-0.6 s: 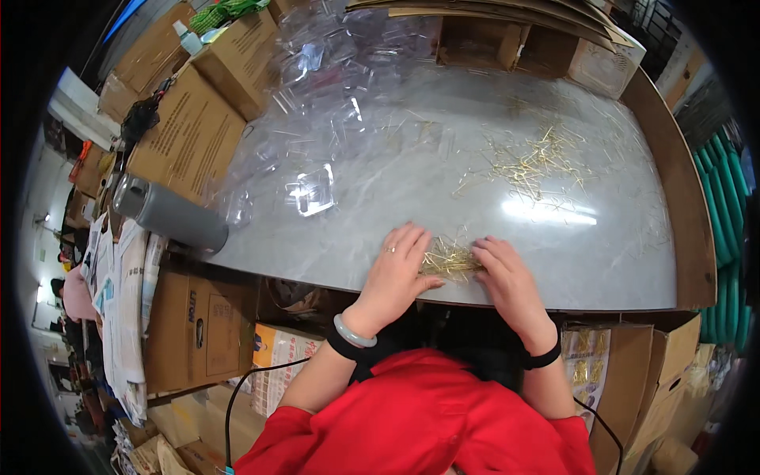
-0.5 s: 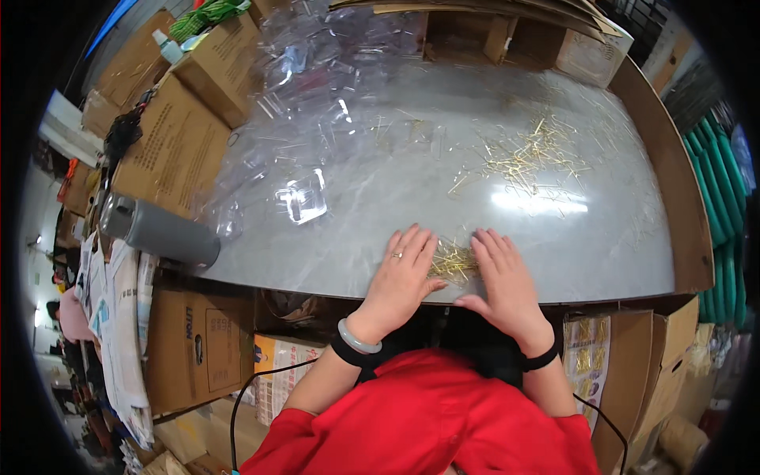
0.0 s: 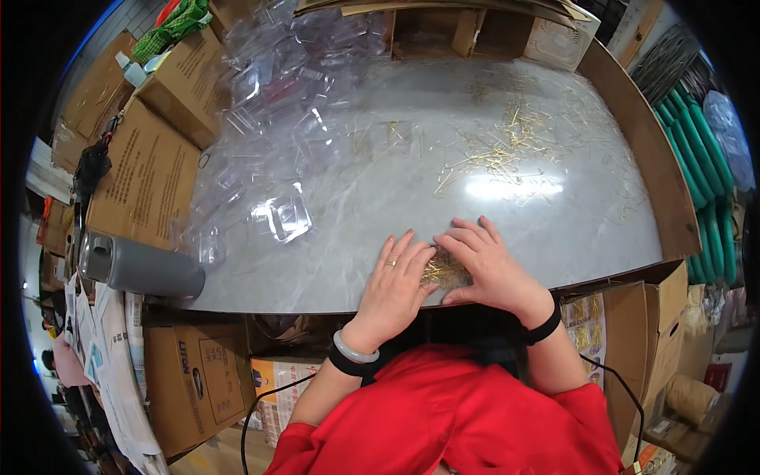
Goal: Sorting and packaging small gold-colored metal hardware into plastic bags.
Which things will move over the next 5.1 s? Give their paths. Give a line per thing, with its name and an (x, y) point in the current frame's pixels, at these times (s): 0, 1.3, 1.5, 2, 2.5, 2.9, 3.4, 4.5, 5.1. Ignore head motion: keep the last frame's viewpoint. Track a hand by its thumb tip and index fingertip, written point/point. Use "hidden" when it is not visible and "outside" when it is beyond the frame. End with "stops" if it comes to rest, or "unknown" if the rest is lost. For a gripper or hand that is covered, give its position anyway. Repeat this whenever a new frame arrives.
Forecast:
small bunch of gold metal pins: (443, 268) (461, 266) (461, 268) (456, 262) (448, 263) (456, 261) (441, 267) (426, 266) (438, 265)
left hand: (432, 285)/(432, 247) (453, 284)/(452, 250) (449, 284)/(449, 254) (449, 285)/(447, 242) (448, 283)/(436, 231) (449, 284)/(447, 241) (445, 285)/(430, 227) (422, 278)/(411, 244) (428, 279)/(420, 241)
right hand: (448, 295)/(440, 238) (486, 290)/(496, 255) (482, 287)/(484, 258) (485, 269)/(490, 261) (451, 277)/(447, 239) (484, 271)/(487, 255) (449, 275)/(445, 246) (438, 281)/(436, 251) (439, 289)/(442, 247)

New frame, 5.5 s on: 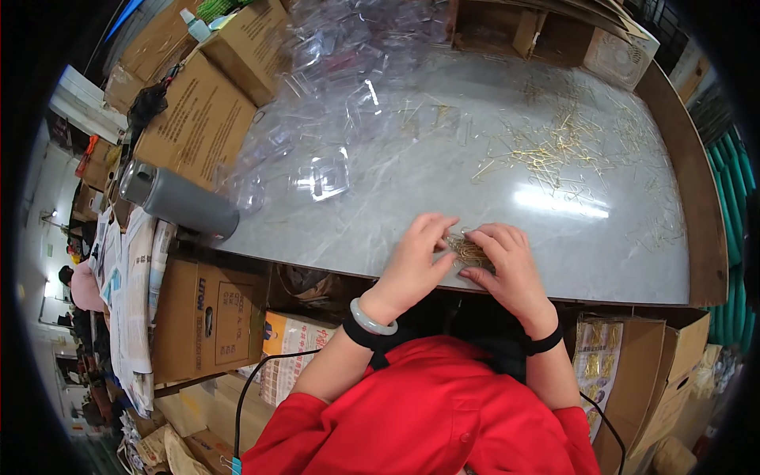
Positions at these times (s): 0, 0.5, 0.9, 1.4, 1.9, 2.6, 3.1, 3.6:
small bunch of gold metal pins: (467, 249) (479, 252) (472, 249) (476, 248) (473, 249) (490, 252) (496, 261) (493, 263)
left hand: (452, 260)/(453, 220) (454, 276)/(467, 230) (447, 278)/(455, 224) (463, 264)/(473, 213) (462, 261)/(466, 219) (468, 281)/(474, 217) (484, 281)/(492, 237) (484, 281)/(483, 250)
right hand: (464, 280)/(470, 235) (474, 267)/(478, 230) (469, 272)/(479, 227) (472, 273)/(481, 223) (470, 269)/(480, 222) (484, 276)/(509, 210) (504, 281)/(518, 237) (524, 272)/(528, 265)

